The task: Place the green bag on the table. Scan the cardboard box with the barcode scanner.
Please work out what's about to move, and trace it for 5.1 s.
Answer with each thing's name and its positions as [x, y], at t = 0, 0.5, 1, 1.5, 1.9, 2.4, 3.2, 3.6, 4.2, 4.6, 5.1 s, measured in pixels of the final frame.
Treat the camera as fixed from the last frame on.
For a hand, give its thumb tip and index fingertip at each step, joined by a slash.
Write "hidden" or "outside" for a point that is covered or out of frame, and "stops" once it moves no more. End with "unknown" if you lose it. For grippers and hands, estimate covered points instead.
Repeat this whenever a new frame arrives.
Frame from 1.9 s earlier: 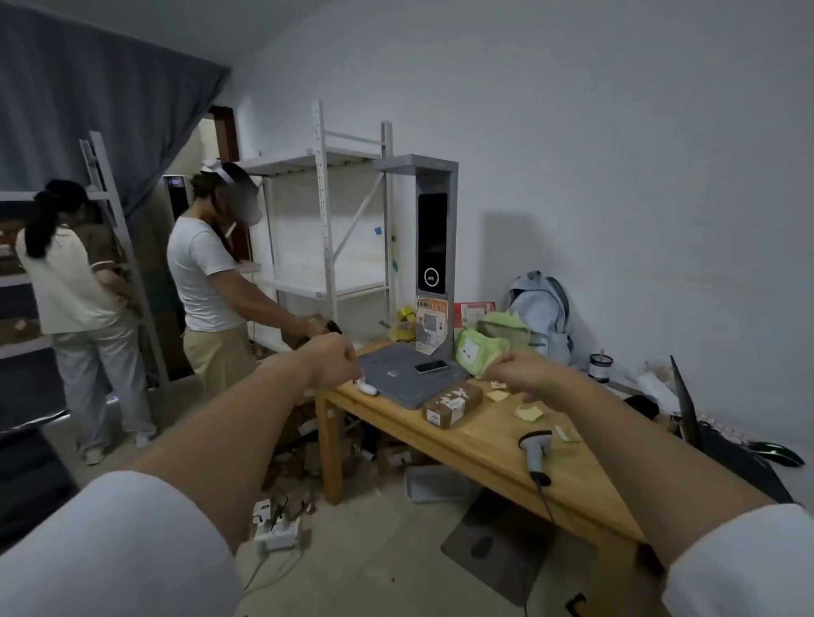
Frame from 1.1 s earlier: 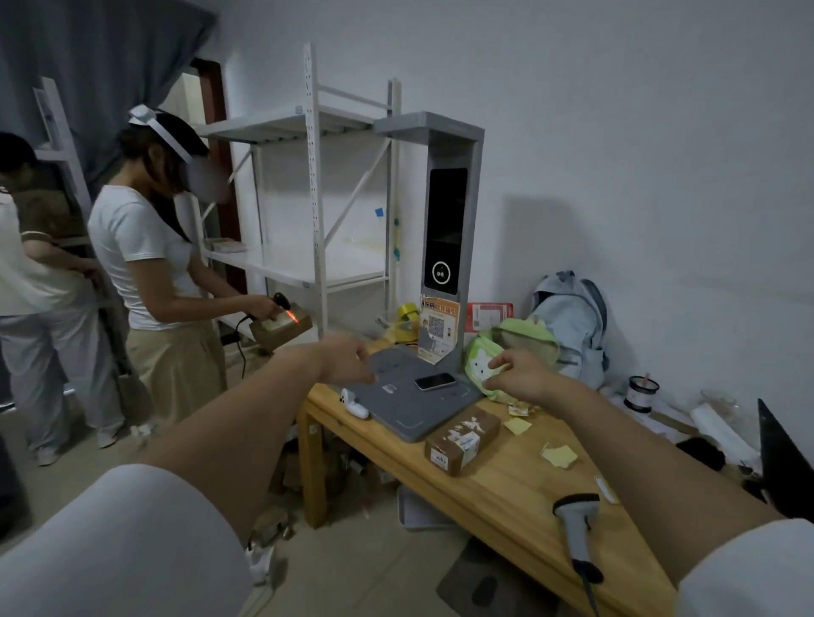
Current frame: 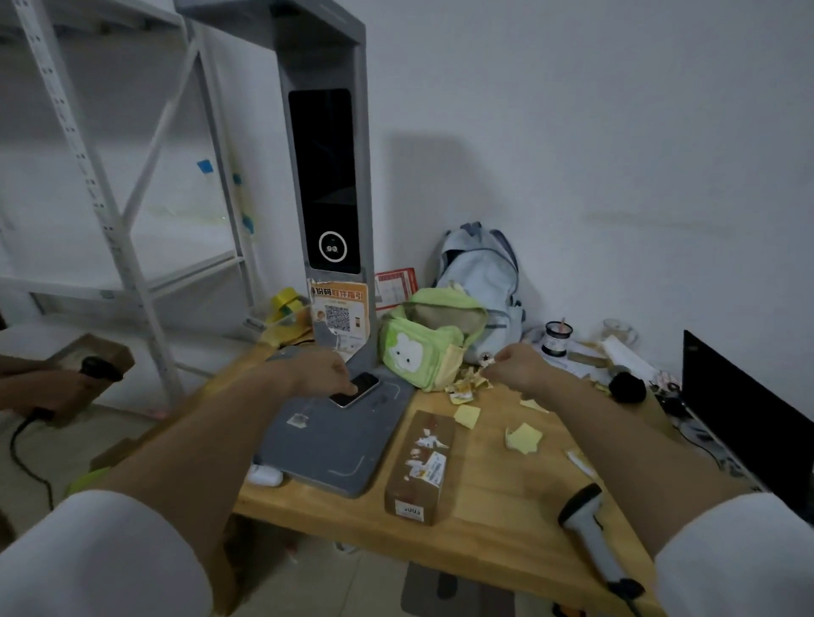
brown cardboard box: [421, 466] [421, 466] [421, 466] [421, 466] [434, 468] [442, 478] [445, 486] [445, 487] stops
handheld barcode scanner: [594, 534] [594, 534] [594, 534] [594, 534] [579, 516] [529, 452] [480, 449] [481, 455] [538, 492] [537, 517] [537, 526]
left hand: [363, 384]/[349, 390] [442, 345]/[438, 346] [436, 390]/[433, 396] [430, 459]/[428, 445] [426, 489]/[419, 438] [425, 492]/[427, 448] [427, 500]/[428, 452] [427, 501]/[428, 452] [426, 498]/[429, 450] [425, 499]/[429, 450] [431, 467]/[436, 452]
right hand: [485, 373]/[490, 381] [508, 339]/[515, 347] [538, 382]/[546, 390] [563, 506]/[586, 512] [566, 513]/[580, 529] [518, 464]/[519, 468] [478, 462]/[482, 458] [484, 466]/[492, 465] [536, 513]/[546, 498] [531, 530]/[547, 523] [555, 495]/[567, 496]

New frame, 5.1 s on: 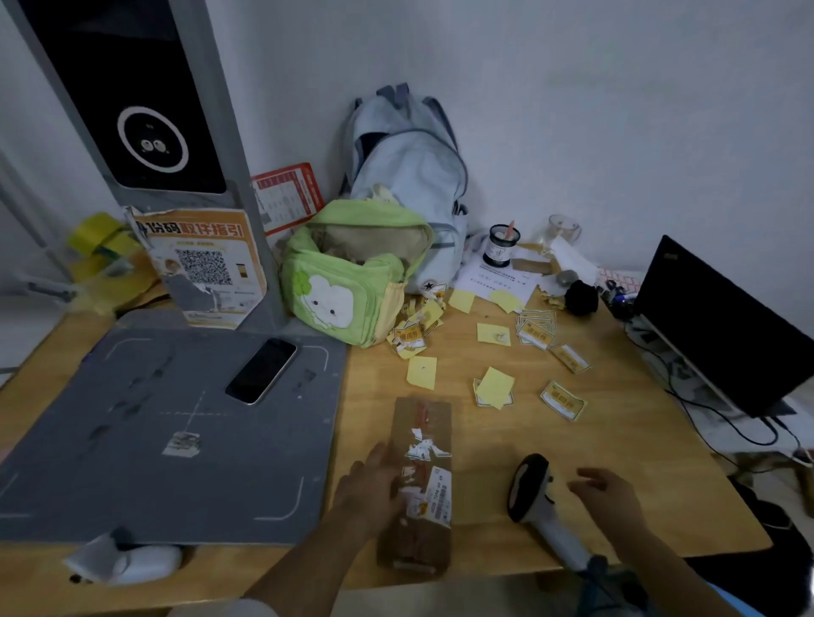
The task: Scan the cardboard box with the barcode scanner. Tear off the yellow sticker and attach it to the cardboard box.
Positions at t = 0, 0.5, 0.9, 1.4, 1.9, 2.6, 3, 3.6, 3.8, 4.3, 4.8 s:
yellow printed return sticker: [562, 401] [562, 401] [562, 401] [562, 401] [566, 397] [571, 353] [552, 247] [477, 118] [473, 105] [549, 67] [457, 49]
pale yellow sticker backing paper: hidden hidden hidden hidden hidden hidden hidden hidden hidden [574, 72] [531, 82]
left hand: [411, 492]/[410, 459] [452, 361]/[454, 356] [498, 371]/[499, 367] [531, 370]/[535, 371] [579, 389]/[573, 390] [568, 356]/[556, 351] [534, 244]/[531, 238] [446, 107]/[436, 106] [444, 84]/[429, 93] [523, 34]/[519, 54] [456, 81]/[460, 49]
right hand: [569, 486]/[575, 476] [608, 385]/[598, 378] [622, 407]/[610, 401] [615, 395]/[605, 390] [591, 401]/[584, 396] [591, 358]/[585, 349] [570, 260]/[571, 243] [497, 139]/[521, 133] [493, 119]/[542, 102] [612, 1]/[554, 0] [640, 1]/outside

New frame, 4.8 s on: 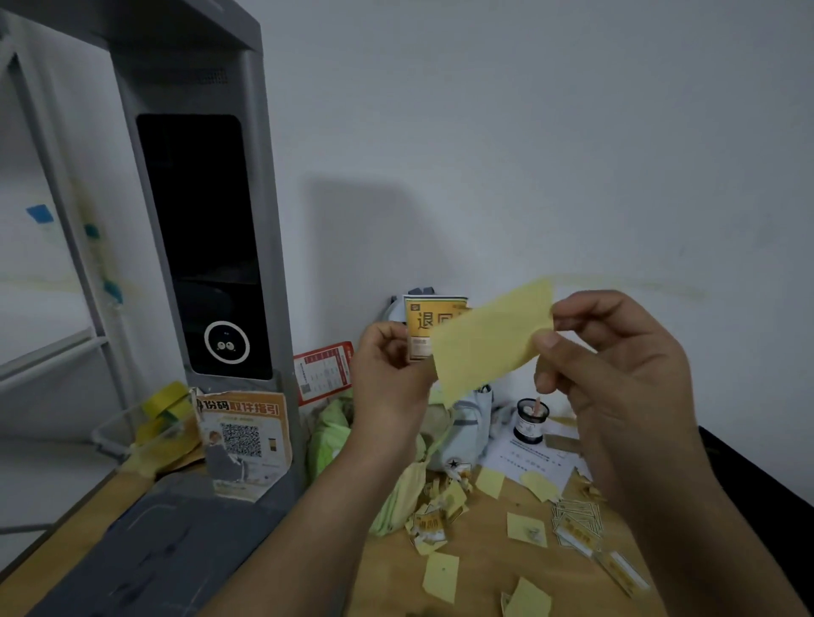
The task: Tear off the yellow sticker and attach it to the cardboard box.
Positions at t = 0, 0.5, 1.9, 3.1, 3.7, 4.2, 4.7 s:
brown cardboard box: outside outside outside outside outside outside [434, 445]
yellow printed return sticker: [432, 321] [419, 366] [456, 471] outside outside [430, 609] [434, 397]
pale yellow sticker backing paper: [493, 337] [500, 437] [501, 608] stops
left hand: [429, 345]/[424, 336] [413, 374]/[405, 367] [428, 460]/[436, 458] outside outside [405, 589]/outside [406, 430]/[406, 422]
right hand: [525, 336]/[554, 322] [522, 444]/[535, 455] [478, 463]/[484, 502] outside outside outside [458, 442]/[472, 416]

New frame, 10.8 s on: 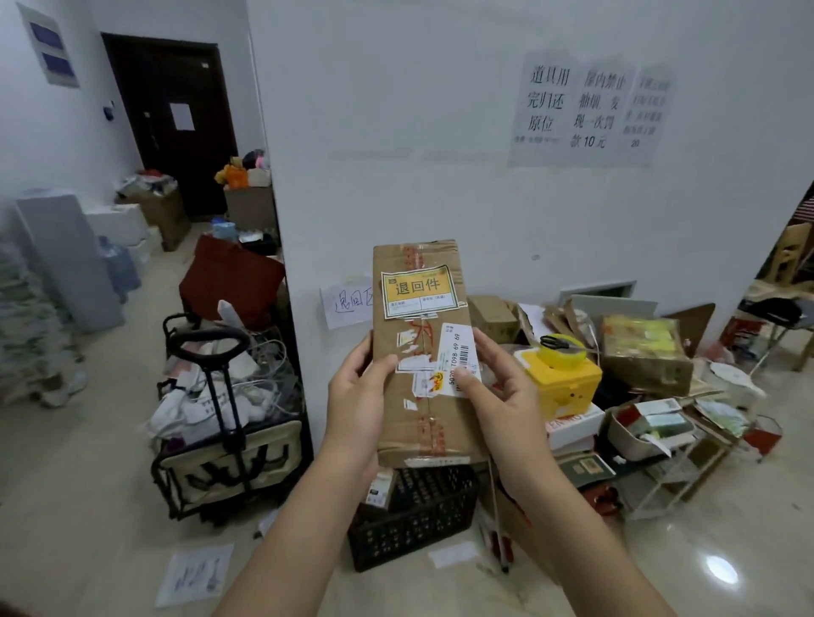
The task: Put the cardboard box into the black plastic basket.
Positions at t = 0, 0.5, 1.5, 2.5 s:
brown cardboard box: [426, 354] [396, 295] [381, 316] [376, 434]
yellow printed return sticker: [420, 291] [392, 255] [373, 298] [373, 421]
left hand: [399, 353]/[405, 327] [378, 294]/[380, 276] [379, 327]/[375, 312] [374, 447]/[366, 438]
right hand: [456, 372]/[466, 330] [417, 307]/[421, 284] [394, 325]/[394, 312] [391, 447]/[393, 440]

